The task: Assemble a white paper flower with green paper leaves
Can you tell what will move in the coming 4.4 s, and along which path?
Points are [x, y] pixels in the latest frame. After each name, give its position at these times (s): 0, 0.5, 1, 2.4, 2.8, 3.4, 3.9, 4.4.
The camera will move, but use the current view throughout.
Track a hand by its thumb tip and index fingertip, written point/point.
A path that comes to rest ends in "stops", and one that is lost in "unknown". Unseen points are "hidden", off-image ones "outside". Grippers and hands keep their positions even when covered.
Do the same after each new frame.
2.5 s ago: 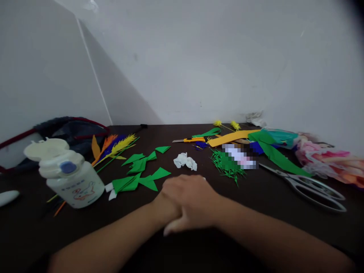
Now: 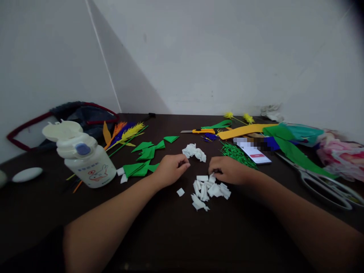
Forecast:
small white paper piece: [212, 178] [204, 170] [202, 167] hidden hidden hidden hidden hidden
green paper triangle: [170, 162] [170, 162] [170, 162] [170, 162] [169, 162] [168, 163] [178, 153] [176, 163]
left hand: [189, 165]/[188, 168] [206, 172]/[203, 167] [202, 170]/[203, 165] [205, 165]/[201, 173] [181, 153]/[182, 155] [166, 155]/[166, 155] [176, 154]/[173, 154] [175, 166]/[178, 154]
right hand: [218, 174]/[211, 177] [209, 169]/[208, 170] [205, 166]/[205, 169] [207, 170]/[198, 166] [213, 153]/[219, 163] [217, 151]/[220, 161] [210, 158]/[208, 160] [194, 167]/[192, 165]

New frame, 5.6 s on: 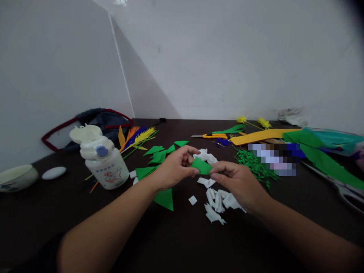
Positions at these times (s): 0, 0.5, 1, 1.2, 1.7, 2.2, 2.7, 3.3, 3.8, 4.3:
green paper triangle: [201, 166] [208, 169] [213, 176] [213, 180] [215, 178] [211, 181] [214, 183] [206, 174] [203, 175] [204, 173]
left hand: [199, 171]/[200, 155] [205, 167]/[204, 169] [211, 175]/[216, 173] [210, 173]/[215, 176] [213, 174]/[217, 175] [210, 173]/[214, 175] [216, 178]/[218, 180] [204, 168]/[204, 174] [202, 165]/[200, 173] [203, 169]/[202, 176]
right hand: [213, 176]/[211, 176] [219, 170]/[216, 169] [215, 172]/[215, 171] [213, 173]/[214, 165] [216, 171]/[215, 171] [217, 174]/[212, 173] [221, 177]/[215, 178] [220, 179]/[214, 178] [219, 210]/[216, 217] [219, 202]/[215, 205]

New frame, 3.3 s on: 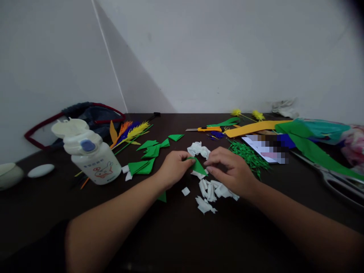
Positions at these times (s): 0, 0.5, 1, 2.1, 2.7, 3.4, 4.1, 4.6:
small white paper piece: hidden hidden hidden [208, 157] [206, 165] hidden hidden hidden
green paper triangle: [198, 166] [195, 167] [195, 165] [208, 178] [207, 180] [205, 170] [200, 167] [208, 165]
left hand: [196, 160]/[196, 166] [194, 158]/[192, 165] [194, 161]/[194, 168] [209, 169]/[210, 179] [208, 170]/[205, 179] [207, 168]/[209, 175] [208, 173]/[209, 176] [202, 158]/[205, 168]
right hand: [210, 170]/[205, 169] [210, 200]/[207, 207] [210, 192]/[205, 195] [214, 158]/[207, 157] [208, 167]/[205, 166] [209, 168]/[203, 164] [208, 168]/[210, 169] [214, 163]/[215, 163]

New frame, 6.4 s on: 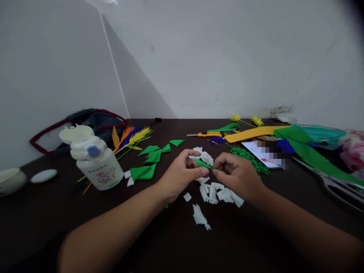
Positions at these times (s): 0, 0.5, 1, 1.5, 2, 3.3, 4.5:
green paper triangle: [203, 164] [200, 167] [204, 169] [207, 167] [206, 169] [204, 172] [206, 173]
left hand: [208, 169]/[203, 156] [207, 170]/[205, 171] [206, 176]/[208, 162] [201, 169]/[202, 171] [205, 170]/[203, 176] [204, 175]/[207, 174] [205, 174]/[204, 179]
right hand: [215, 171]/[217, 170] [209, 173]/[206, 165] [210, 170]/[208, 171] [216, 166]/[215, 168] [210, 171]/[205, 172] [209, 172]/[209, 178] [206, 176]/[209, 181]

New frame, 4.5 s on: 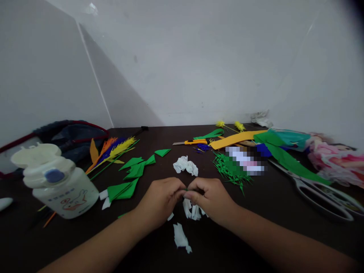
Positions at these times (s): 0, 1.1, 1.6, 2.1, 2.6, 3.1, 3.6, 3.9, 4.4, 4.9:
left hand: [185, 191]/[184, 196] [187, 196]/[183, 197] [184, 184]/[178, 201] [185, 198]/[188, 193] [185, 185]/[181, 200] [184, 184]/[182, 200] [183, 188]/[180, 200] [184, 191]/[182, 201] [185, 191]/[184, 199] [184, 187]/[183, 197]
right hand: [186, 194]/[189, 199] [189, 192]/[193, 204] [185, 198]/[184, 194] [188, 193]/[190, 202] [190, 188]/[193, 199] [191, 190]/[189, 195] [189, 178]/[190, 195] [188, 182]/[193, 193] [190, 180]/[194, 196] [190, 189]/[194, 193]

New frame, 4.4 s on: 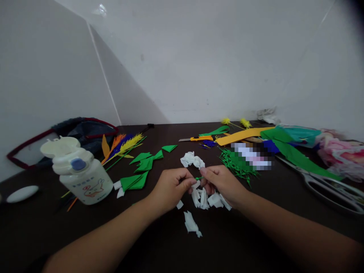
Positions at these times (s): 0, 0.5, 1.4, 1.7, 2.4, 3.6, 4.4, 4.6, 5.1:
green paper triangle: [198, 178] [197, 177] [197, 176] [197, 174] [197, 175] [195, 176] [197, 176] [195, 177] [224, 161]
left hand: [195, 180]/[194, 188] [194, 177]/[193, 186] [192, 175]/[190, 185] [192, 177]/[190, 185] [191, 177]/[190, 183] [193, 178]/[194, 185] [193, 174]/[193, 185] [193, 173]/[192, 184] [180, 164]/[182, 168]
right hand: [200, 171]/[203, 186] [200, 179]/[203, 182] [202, 170]/[204, 183] [202, 172]/[206, 178] [202, 173]/[204, 178] [200, 173]/[202, 182] [201, 175]/[203, 180] [201, 177]/[202, 181] [221, 164]/[219, 163]

